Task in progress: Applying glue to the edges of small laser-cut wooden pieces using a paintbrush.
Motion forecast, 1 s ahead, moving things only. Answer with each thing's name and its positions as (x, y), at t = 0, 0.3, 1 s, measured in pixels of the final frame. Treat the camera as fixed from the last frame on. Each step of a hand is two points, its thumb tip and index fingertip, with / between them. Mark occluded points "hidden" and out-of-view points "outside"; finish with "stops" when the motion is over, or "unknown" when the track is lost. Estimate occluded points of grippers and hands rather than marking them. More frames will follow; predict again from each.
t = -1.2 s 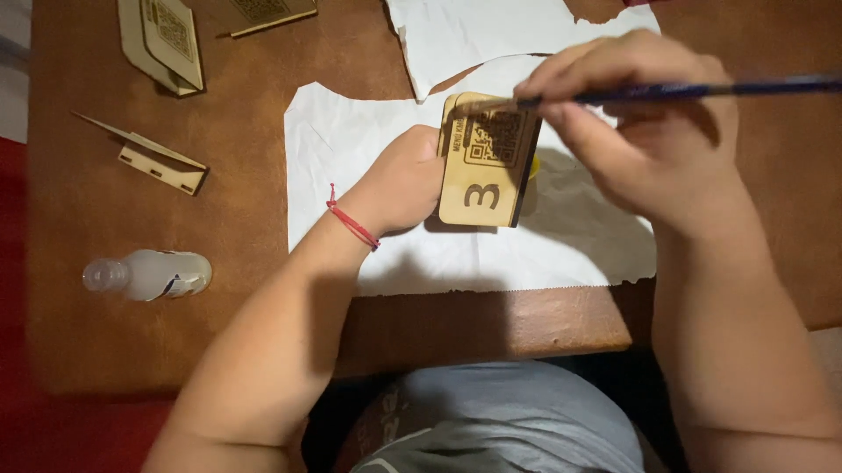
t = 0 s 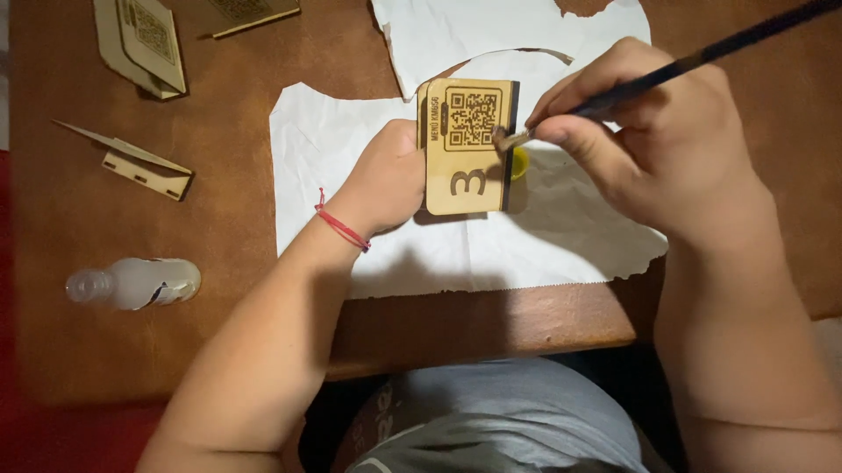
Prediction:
blue-handled paintbrush: (671, 70) (623, 91) (582, 95)
right hand: (536, 118)/(551, 116) (527, 154)/(535, 143) (517, 135)/(537, 131)

